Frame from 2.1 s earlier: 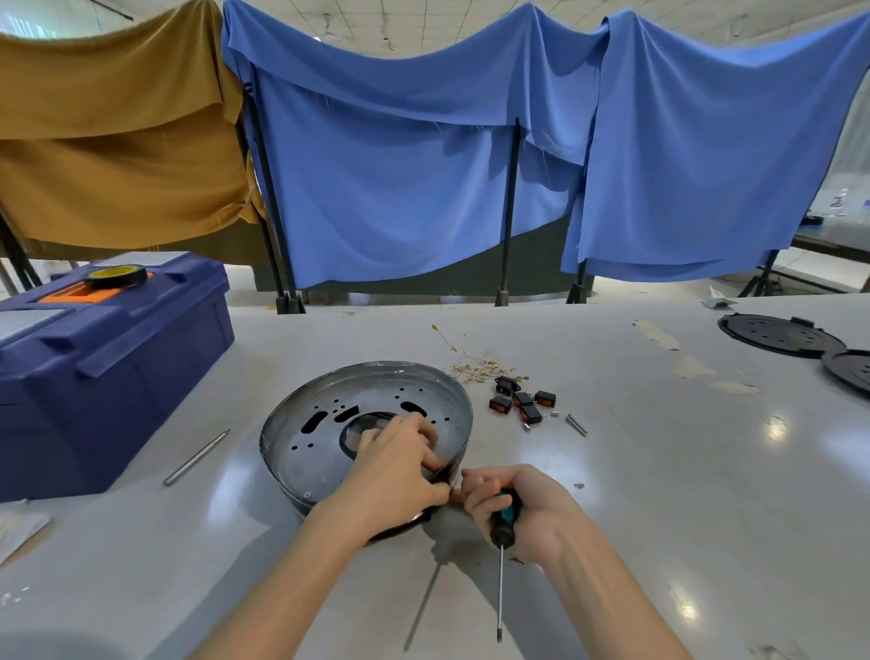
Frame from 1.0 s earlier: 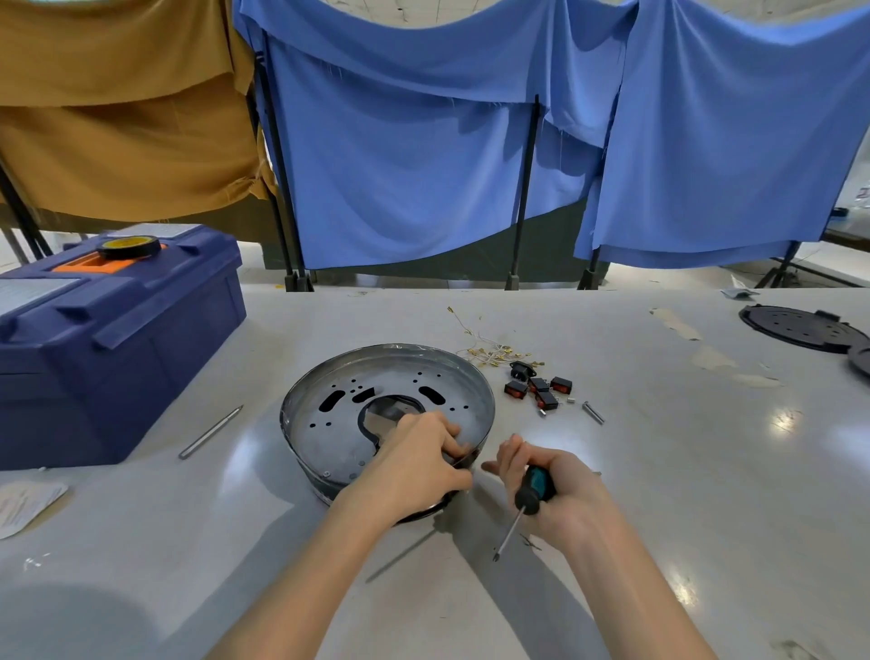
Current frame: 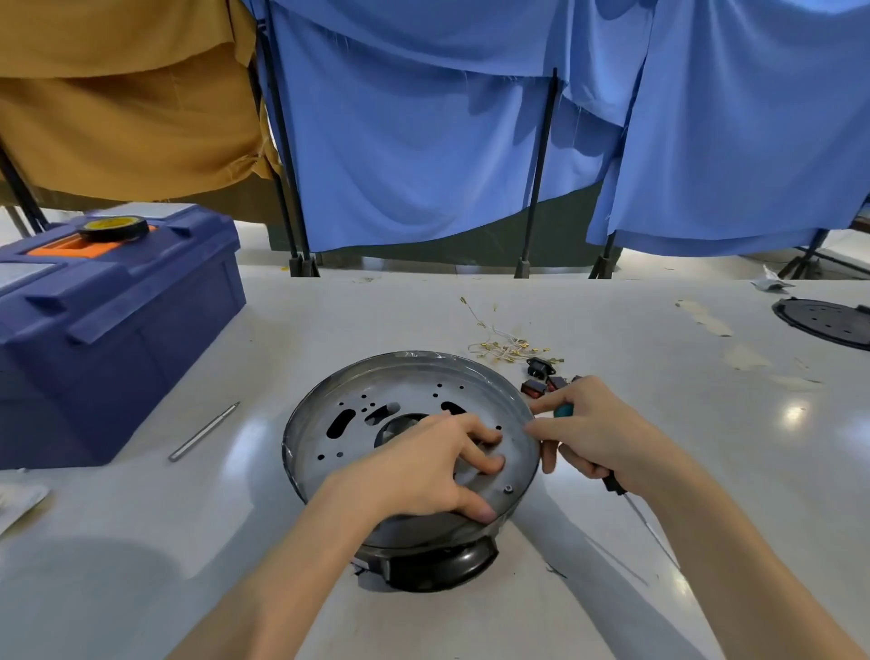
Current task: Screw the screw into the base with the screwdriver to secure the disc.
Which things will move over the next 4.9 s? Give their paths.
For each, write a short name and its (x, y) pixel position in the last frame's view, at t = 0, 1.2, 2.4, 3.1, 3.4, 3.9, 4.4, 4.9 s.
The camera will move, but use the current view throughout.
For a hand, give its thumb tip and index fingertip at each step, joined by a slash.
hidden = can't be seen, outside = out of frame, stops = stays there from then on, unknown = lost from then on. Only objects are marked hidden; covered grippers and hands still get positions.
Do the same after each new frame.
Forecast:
teal and black screwdriver: (616, 484) (574, 421) (536, 431) (530, 427) (548, 437) (526, 430) (542, 433) (540, 437)
round black base with metal disc: (411, 457) (416, 464) (416, 477) (414, 482) (416, 489) (416, 484) (415, 492) (420, 485)
small metal screw: (508, 490) (508, 490) (520, 514) (520, 518) stops
left hand: (495, 509)/(507, 461) (502, 516)/(511, 474) (515, 485)/(522, 453) (526, 474)/(520, 475) (534, 479)/(522, 473) (533, 473)/(515, 472) (542, 473)/(525, 470) (549, 481)/(549, 458)
right hand: (535, 430)/(516, 426) (597, 317)/(604, 364) (521, 380)/(525, 353) (512, 362)/(501, 345) (507, 354)/(552, 380) (482, 367)/(530, 382) (511, 346)/(549, 373) (513, 357)/(542, 378)

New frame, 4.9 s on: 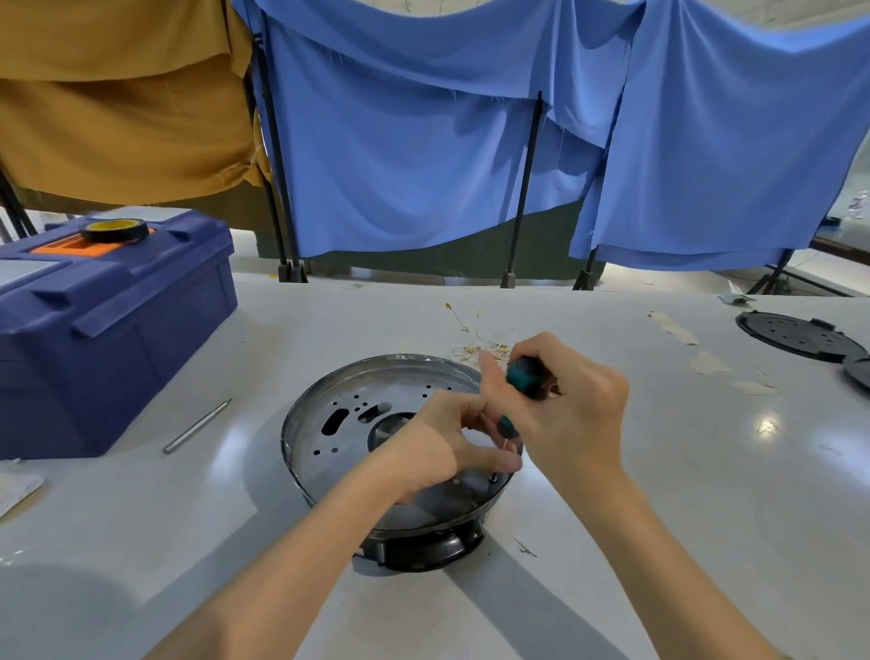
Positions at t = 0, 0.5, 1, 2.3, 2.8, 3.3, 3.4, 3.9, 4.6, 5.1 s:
teal and black screwdriver: (511, 422) (521, 404) (511, 408) (524, 401) (517, 406) (507, 405) (510, 406) (522, 410) (513, 406) (518, 411)
round black base with metal disc: (401, 452) (401, 452) (401, 452) (401, 452) (418, 428) (416, 427) (415, 427) (415, 433) (413, 437) (410, 438)
left hand: (521, 465)/(521, 444) (525, 418)/(524, 405) (511, 425)/(518, 405) (526, 410)/(548, 404) (479, 487)/(502, 460) (491, 474)/(490, 474) (493, 479)/(487, 471) (491, 477)/(487, 474) (487, 474)/(485, 471) (496, 473)/(489, 471)
right hand: (489, 350)/(515, 370) (480, 340)/(532, 375) (491, 360)/(543, 372) (517, 334)/(545, 364) (502, 342)/(502, 315) (480, 340)/(502, 360) (495, 356)/(500, 363) (501, 325)/(553, 367) (501, 349)/(530, 367) (490, 365)/(532, 377)

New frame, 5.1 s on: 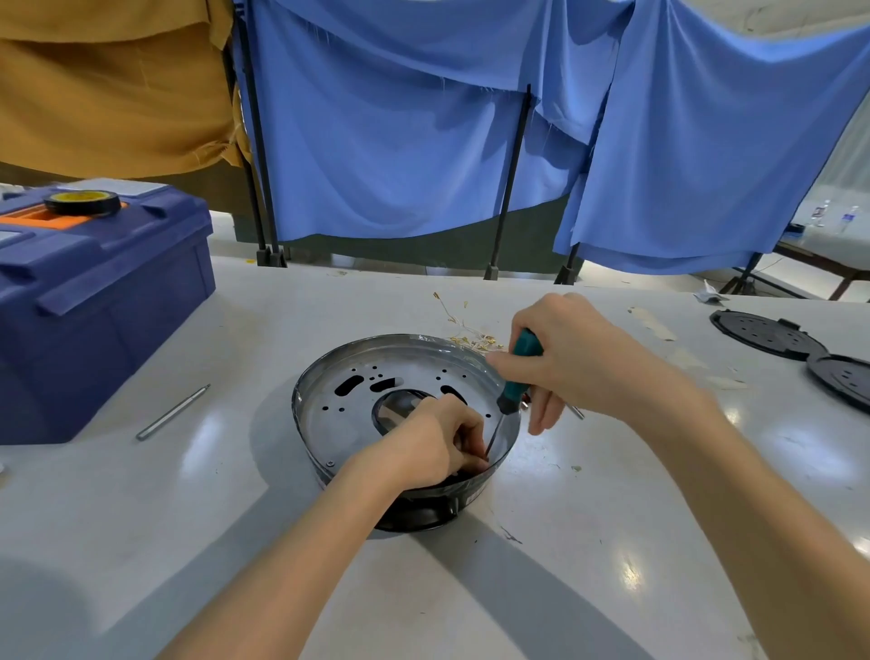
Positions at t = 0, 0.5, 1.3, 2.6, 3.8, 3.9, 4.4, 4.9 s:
teal and black screwdriver: (510, 399) (511, 409) (495, 396) (492, 395) (495, 403) (493, 403) (521, 368) (502, 374)
left hand: (484, 461)/(478, 458) (478, 460)/(475, 458) (490, 458)/(492, 455) (473, 458)/(486, 458) (486, 460)/(489, 452) (494, 460)/(493, 455) (464, 438)/(477, 446) (452, 436)/(481, 439)
right hand: (483, 352)/(524, 365) (497, 389)/(521, 388) (471, 346)/(511, 364) (480, 342)/(471, 325) (507, 322)/(514, 355) (506, 322)/(509, 352) (524, 322)/(520, 361) (452, 296)/(475, 362)

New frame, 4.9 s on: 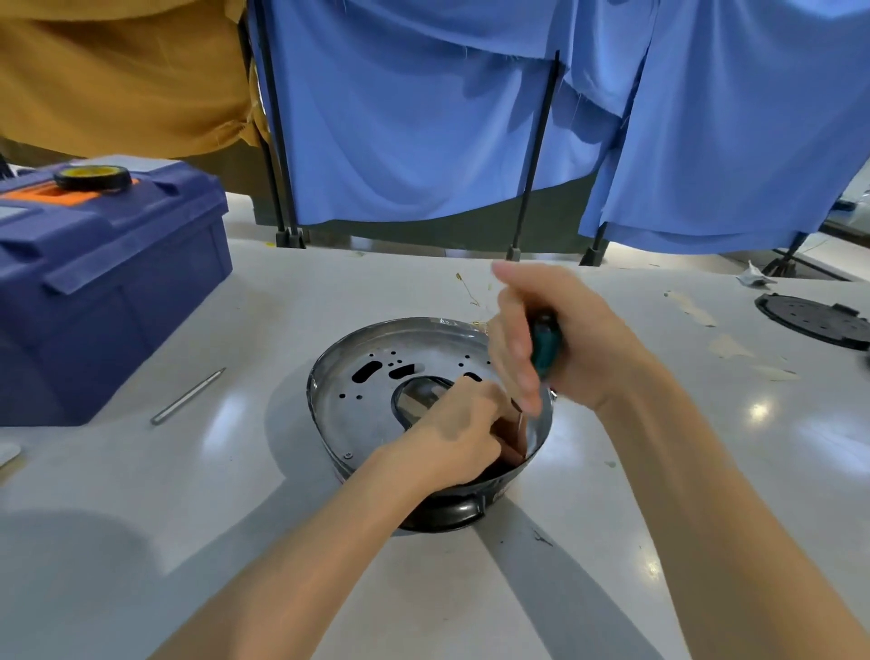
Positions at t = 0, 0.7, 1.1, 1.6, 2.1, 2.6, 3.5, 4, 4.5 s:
teal and black screwdriver: (540, 365) (561, 395) (542, 387) (532, 388) (522, 388) (524, 390) (526, 385) (537, 381) (527, 407)
left hand: (477, 428)/(509, 433) (513, 439)/(526, 447) (485, 436)/(504, 447) (499, 426)/(503, 441) (483, 436)/(501, 438) (518, 456)/(524, 441) (551, 391)/(557, 391) (528, 384)/(558, 393) (537, 382)/(566, 389)
right hand: (483, 275)/(509, 351) (622, 305)/(587, 348) (517, 248)/(537, 327) (586, 250)/(528, 329) (471, 252)/(522, 335) (568, 259)/(526, 325) (541, 244)/(528, 333) (509, 241)/(550, 326) (564, 258)/(524, 335)

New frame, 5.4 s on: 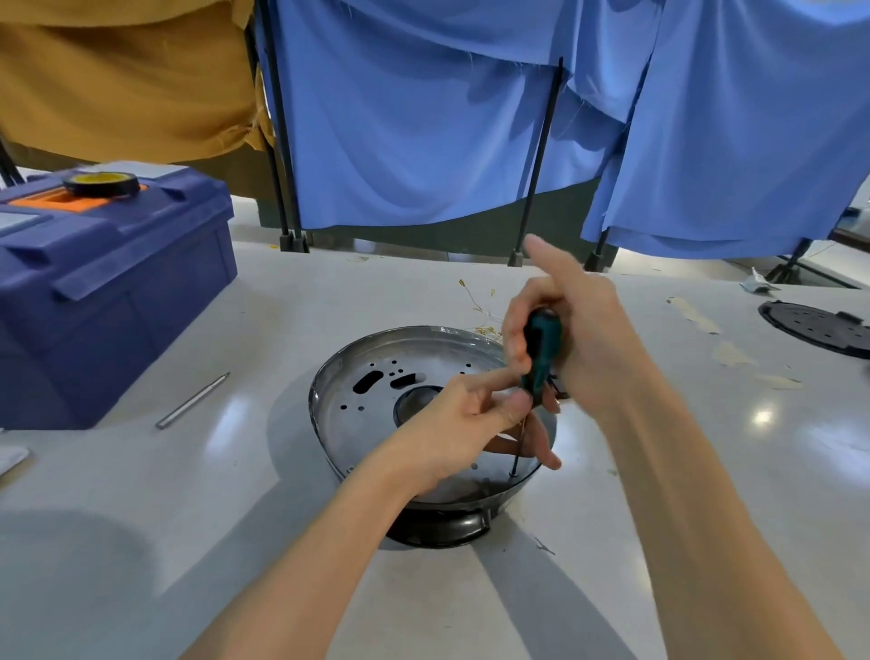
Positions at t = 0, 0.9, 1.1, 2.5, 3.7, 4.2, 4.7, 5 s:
teal and black screwdriver: (534, 384) (528, 397) (535, 408) (540, 403) (547, 411) (546, 408) (584, 386) (602, 415)
left hand: (530, 390)/(555, 409) (530, 400)/(550, 408) (537, 402)/(559, 404) (542, 400)/(560, 396) (501, 469)/(517, 469) (507, 469)/(515, 466) (506, 479)/(521, 467) (492, 451)/(505, 434)
right hand: (524, 243)/(526, 331) (491, 271)/(538, 345) (563, 269)/(550, 345) (542, 271)/(552, 351) (549, 289)/(572, 367) (590, 302)/(563, 357) (659, 279)/(626, 322) (554, 322)/(581, 335)

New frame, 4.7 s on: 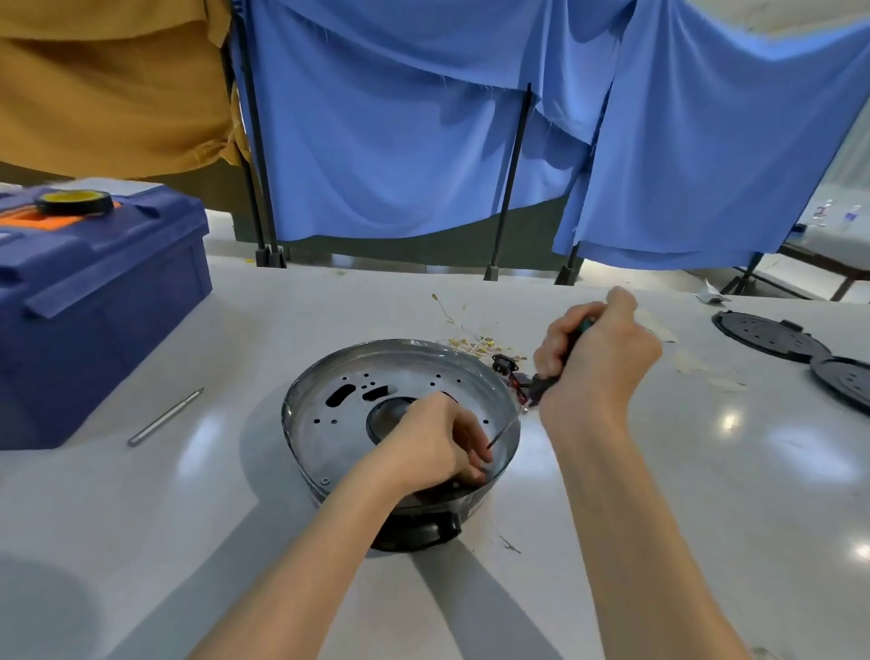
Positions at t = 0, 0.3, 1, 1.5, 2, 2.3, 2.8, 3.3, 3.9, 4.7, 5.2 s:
teal and black screwdriver: (540, 388) (558, 415) (594, 465) (596, 459) (570, 447) (622, 435) (623, 439) (624, 441) (591, 429) (557, 456) (556, 460)
round black base with metal disc: (401, 434) (402, 430) (396, 450) (395, 439) (388, 437) (386, 440) (385, 440) (385, 441) (389, 437) (384, 443) (384, 442)
long silver screw: hidden (575, 406) (575, 406) (575, 406) (575, 406) (575, 406) (575, 406) (567, 401) (513, 375) (487, 435) hidden
left hand: (474, 479)/(488, 467) (462, 454)/(474, 437) (467, 457)/(458, 386) (440, 475)/(461, 401) (445, 450)/(459, 401) (474, 442)/(475, 399) (475, 438)/(476, 398) (476, 440)/(476, 399) (512, 388)/(514, 375) (474, 426)/(484, 434) (479, 418)/(491, 421)
right hand: (604, 290)/(573, 329) (517, 331)/(543, 343) (519, 427)/(529, 443) (517, 436)/(533, 454) (507, 406)/(513, 415) (553, 382)/(553, 391) (592, 408)/(594, 413) (586, 416)/(583, 413) (513, 390)/(514, 394) (495, 394)/(484, 384) (493, 396)/(486, 398)

